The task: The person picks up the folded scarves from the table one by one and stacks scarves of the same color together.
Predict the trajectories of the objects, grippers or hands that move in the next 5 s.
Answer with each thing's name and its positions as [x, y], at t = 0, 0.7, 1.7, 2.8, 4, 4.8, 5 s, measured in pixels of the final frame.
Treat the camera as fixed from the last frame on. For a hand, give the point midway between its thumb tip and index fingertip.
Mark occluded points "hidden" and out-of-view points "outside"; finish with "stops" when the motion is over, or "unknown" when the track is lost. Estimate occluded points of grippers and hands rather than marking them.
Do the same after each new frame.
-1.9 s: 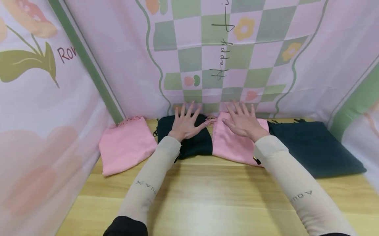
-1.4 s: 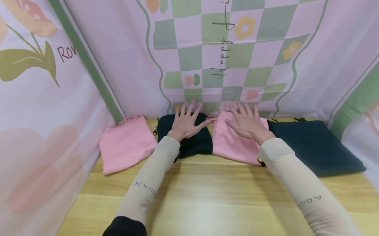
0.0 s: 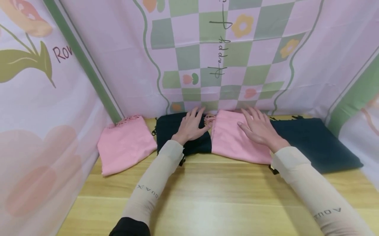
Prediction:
left hand: [216, 116] [218, 116] [225, 120] [228, 125] [228, 132] stops
right hand: [248, 115] [253, 118] [266, 124] [270, 133] [268, 137] [269, 132] [269, 129]

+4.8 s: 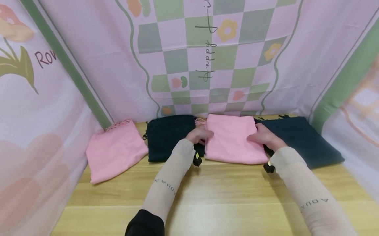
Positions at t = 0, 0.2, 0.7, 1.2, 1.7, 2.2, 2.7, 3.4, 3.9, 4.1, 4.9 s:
left hand: [219, 135] [219, 134] [217, 132] [217, 133] [219, 132] [219, 133] [219, 130] [217, 123] [218, 122] [218, 123] [219, 127]
right hand: [257, 132] [257, 129] [253, 131] [254, 128] [257, 127] [257, 126] [258, 124] [260, 121] [262, 121] [263, 122] [265, 125]

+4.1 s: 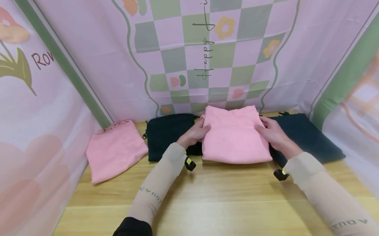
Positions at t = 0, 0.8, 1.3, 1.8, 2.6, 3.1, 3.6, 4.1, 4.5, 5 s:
folded pink fringed scarf: [235, 135] [236, 140] [237, 143] [237, 146] [238, 155] [238, 160] [237, 167] [237, 174] [238, 179] [238, 186]
left hand: [218, 121] [218, 125] [217, 127] [216, 129] [216, 135] [216, 140] [215, 147] [216, 154] [217, 159] [214, 174]
right hand: [262, 120] [264, 123] [265, 126] [266, 129] [267, 137] [267, 142] [266, 149] [266, 155] [266, 160] [270, 169]

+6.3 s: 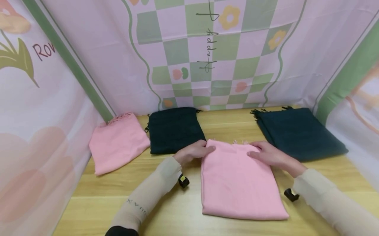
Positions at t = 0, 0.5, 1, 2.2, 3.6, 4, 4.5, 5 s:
left hand: [223, 151] [218, 150] [216, 142] [218, 143] [198, 141] [195, 137] [186, 136] [171, 133]
right hand: [253, 150] [257, 150] [259, 146] [257, 146] [252, 139] [242, 137] [229, 135] [215, 131]

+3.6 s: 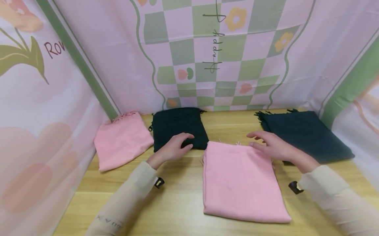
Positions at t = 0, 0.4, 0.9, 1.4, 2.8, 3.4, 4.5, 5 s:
left hand: [201, 141] [199, 137] [190, 135] [175, 132] [134, 131] [123, 133] [111, 142] [111, 144]
right hand: [256, 141] [246, 138] [233, 136] [219, 132] [186, 127] [173, 128] [152, 135] [150, 134]

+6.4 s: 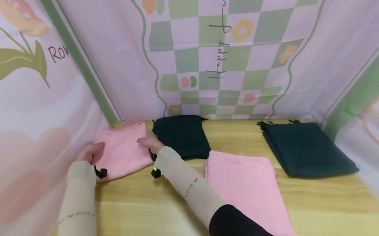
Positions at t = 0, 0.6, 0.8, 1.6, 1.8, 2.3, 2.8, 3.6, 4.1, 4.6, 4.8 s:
left hand: [113, 147] [111, 145] [115, 146] [117, 144] [118, 144] [118, 144] [120, 145] [115, 137] [113, 134] [115, 132] [116, 132]
right hand: [149, 136] [152, 137] [150, 144] [150, 144] [152, 143] [153, 140] [154, 139] [153, 135] [154, 132] stops

